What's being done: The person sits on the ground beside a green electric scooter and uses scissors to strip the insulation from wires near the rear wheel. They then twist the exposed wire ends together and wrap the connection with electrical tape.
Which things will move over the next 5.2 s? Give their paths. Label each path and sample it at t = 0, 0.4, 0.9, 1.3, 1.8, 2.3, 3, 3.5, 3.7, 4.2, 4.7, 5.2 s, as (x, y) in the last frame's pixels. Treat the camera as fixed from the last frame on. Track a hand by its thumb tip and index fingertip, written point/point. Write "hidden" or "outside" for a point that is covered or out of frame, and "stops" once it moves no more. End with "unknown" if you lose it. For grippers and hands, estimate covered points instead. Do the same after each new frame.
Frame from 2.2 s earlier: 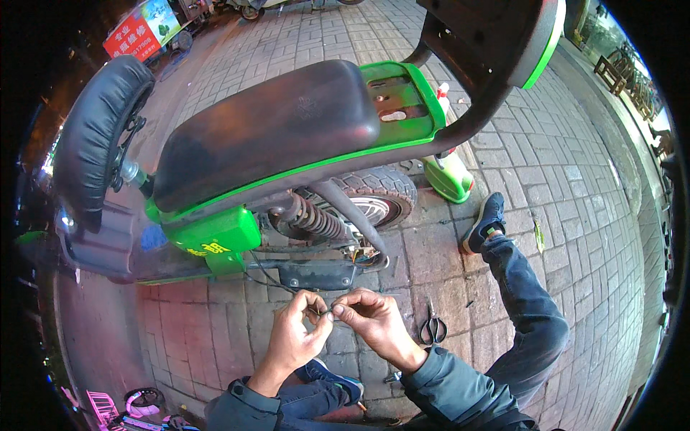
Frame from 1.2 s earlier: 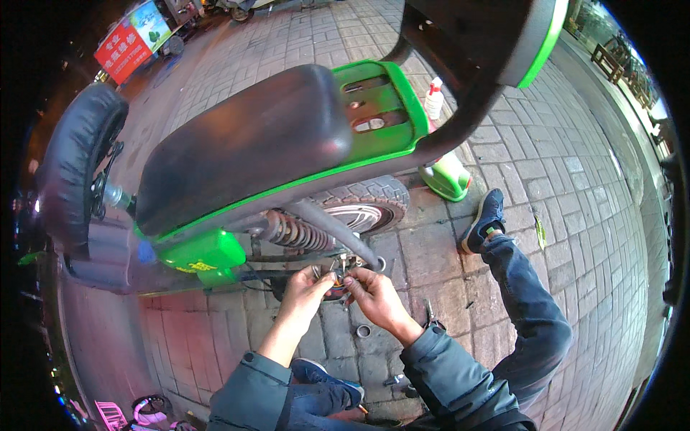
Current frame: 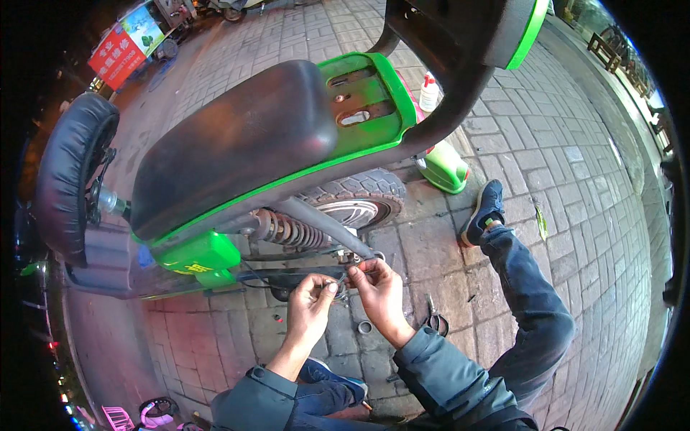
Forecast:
black cable with thin coloured wires: (340, 282) (337, 285) (343, 283) (347, 283) (346, 293) (330, 294) (341, 312) (342, 303) (342, 296) (337, 305) (347, 292) (349, 290)
left hand: (334, 283)/(333, 284) (334, 283)/(333, 281) (342, 286)/(339, 283) (343, 285)/(342, 282) (343, 289)/(340, 288) (331, 295)/(329, 293) (339, 312)/(338, 312) (341, 296)/(341, 289) (337, 300)/(336, 293) (333, 301)/(334, 296) (346, 290)/(348, 285) (349, 288)/(349, 286)
right hand: (351, 271)/(356, 268) (356, 290)/(350, 280) (355, 284)/(357, 279) (353, 286)/(354, 279) (372, 268)/(378, 264) (337, 291)/(331, 289) (359, 291)/(360, 283) (354, 298)/(351, 292) (358, 284)/(343, 285) (351, 293)/(349, 290) stops

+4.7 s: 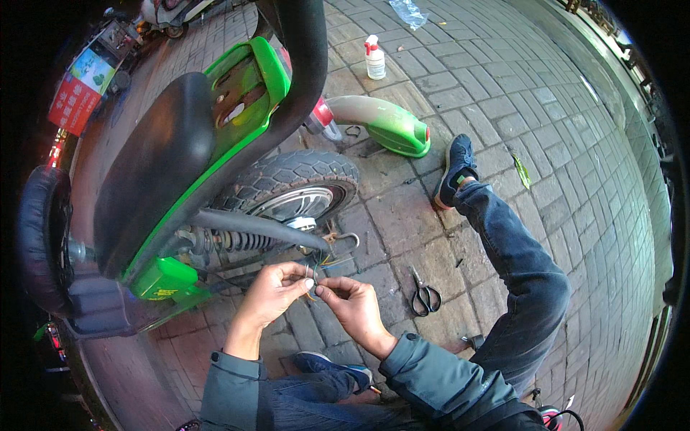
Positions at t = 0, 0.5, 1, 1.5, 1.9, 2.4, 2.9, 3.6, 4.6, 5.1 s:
left hand: (311, 283)/(313, 277) (313, 281)/(315, 278) (315, 283)/(316, 279) (316, 281)/(317, 277) (316, 281)/(317, 277) (317, 290)/(316, 277) (315, 288)/(316, 275) (316, 290)/(316, 272) (319, 287)/(308, 290) (309, 285)/(301, 287)
right hand: (319, 289)/(318, 284) (319, 285)/(318, 284) (329, 278)/(324, 293) (325, 285)/(325, 277) (331, 286)/(334, 270) (331, 280)/(329, 286) (326, 283)/(322, 282) (328, 283)/(332, 279) (330, 273)/(328, 288) (322, 270)/(327, 281)

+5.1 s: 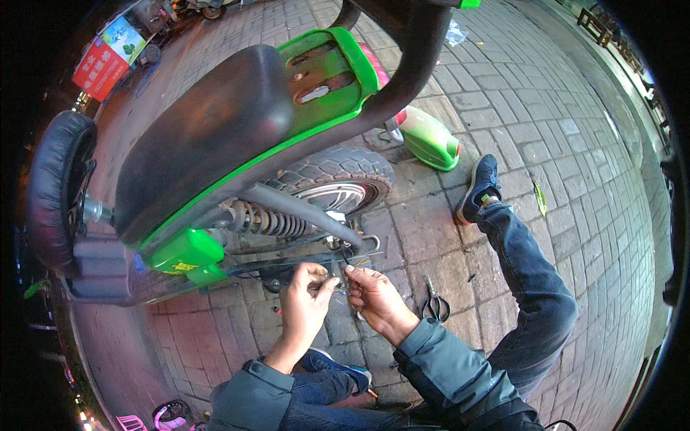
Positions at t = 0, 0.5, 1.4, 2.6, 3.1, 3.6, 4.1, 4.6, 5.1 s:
black cable with thin coloured wires: (342, 279) (339, 277) (340, 290) (334, 280) (335, 277) (343, 289) (327, 281) (333, 276) (326, 278)
left hand: (333, 278)/(324, 280) (331, 289)/(330, 277) (340, 297)/(331, 291) (329, 289)/(324, 285) (335, 285)/(330, 286) (343, 296)/(337, 291) (321, 285)/(314, 292) (320, 289)/(323, 280) (322, 283)/(317, 277)
right hand: (349, 266)/(352, 277) (346, 268)/(352, 283) (343, 274)/(347, 286) (338, 276)/(343, 288) (337, 272)/(337, 283) (342, 270)/(343, 282) (333, 276)/(327, 283) (340, 272)/(334, 280) (328, 268)/(332, 279)

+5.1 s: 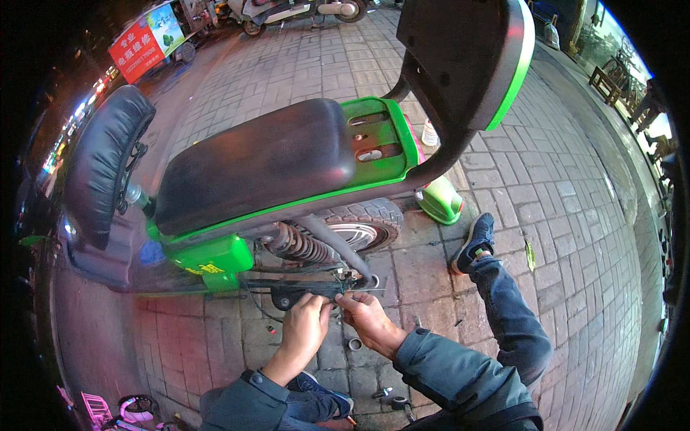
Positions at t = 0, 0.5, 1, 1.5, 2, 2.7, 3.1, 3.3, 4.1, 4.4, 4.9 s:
black cable with thin coloured wires: (333, 303) (332, 310) (330, 301) (338, 310) (327, 326) (332, 329) (327, 321) stops
roll of black electrical tape: (355, 344) (355, 344) (355, 344) (355, 344) (355, 344) (360, 330) (400, 363) (405, 377) (453, 409) (415, 401) (381, 405)
left hand: (329, 307)/(325, 301) (328, 308)/(325, 311) (324, 299)/(317, 298) (331, 307)/(331, 304) (320, 312)/(319, 318) (332, 332)/(322, 318) (347, 352)/(340, 329) (394, 396)/(383, 367) (423, 421)/(427, 390) (408, 423)/(387, 383) (376, 413)/(364, 395)
right hand: (337, 295)/(338, 304) (377, 328)/(386, 338) (423, 409)/(420, 414) (368, 362)/(367, 368) (371, 363)/(376, 365) (357, 338)/(363, 335) (421, 364)/(398, 357) (429, 373)/(401, 363) (462, 427)/(464, 387) (426, 424)/(412, 404) (399, 417)/(381, 389)

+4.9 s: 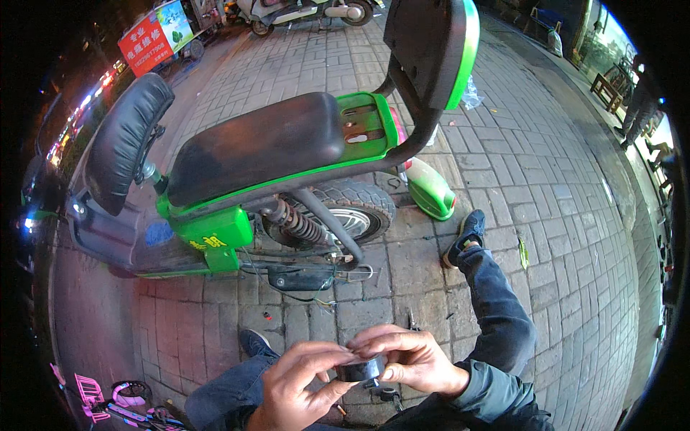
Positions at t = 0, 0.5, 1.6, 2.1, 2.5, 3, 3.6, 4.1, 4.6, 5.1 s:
roll of black electrical tape: (361, 369) (403, 369) (399, 346) (394, 345) (395, 345) (359, 298) (326, 292) (334, 293) (338, 293) (334, 285)
left hand: (358, 379)/(345, 357) (372, 374)/(360, 351) (361, 354)/(361, 345) (356, 350)/(353, 343) (355, 351)/(356, 343) (302, 275)/(298, 263) (315, 297)/(312, 289) (317, 295)/(316, 297) (317, 294)/(321, 294) (327, 306)/(322, 300)
right hand: (379, 383)/(362, 353) (396, 374)/(386, 345) (375, 371)/(378, 350) (371, 371)/(376, 351) (370, 367)/(379, 351) (356, 309)/(360, 304) (323, 304)/(328, 296) (329, 302)/(331, 296) (327, 304)/(335, 303) (344, 288)/(336, 292)

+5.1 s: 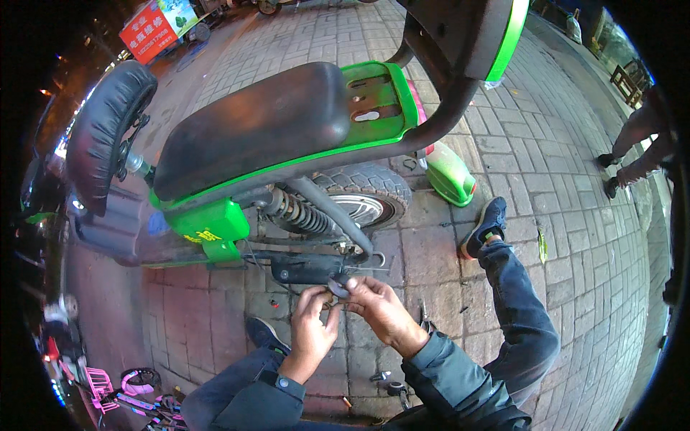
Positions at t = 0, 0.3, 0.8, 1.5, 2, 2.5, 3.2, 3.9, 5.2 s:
roll of black electrical tape: (339, 288) (320, 278) (332, 287) (318, 276) (334, 288) (321, 283) (335, 291) (346, 291) (317, 288)
left hand: (333, 302)/(328, 296) (320, 286)/(323, 299) (324, 296)/(321, 283) (323, 289)/(319, 299) (323, 296)/(319, 290) (328, 291)/(321, 297) (323, 292)/(320, 292) (329, 291)/(325, 290) (324, 289)/(318, 302)
right hand: (352, 285)/(343, 288) (343, 294)/(336, 286) (333, 298)/(336, 293) (349, 287)/(338, 285) (332, 294)/(336, 297) (353, 282)/(343, 283) (338, 285)/(344, 280) (368, 266)/(368, 268) (332, 281)/(321, 281)

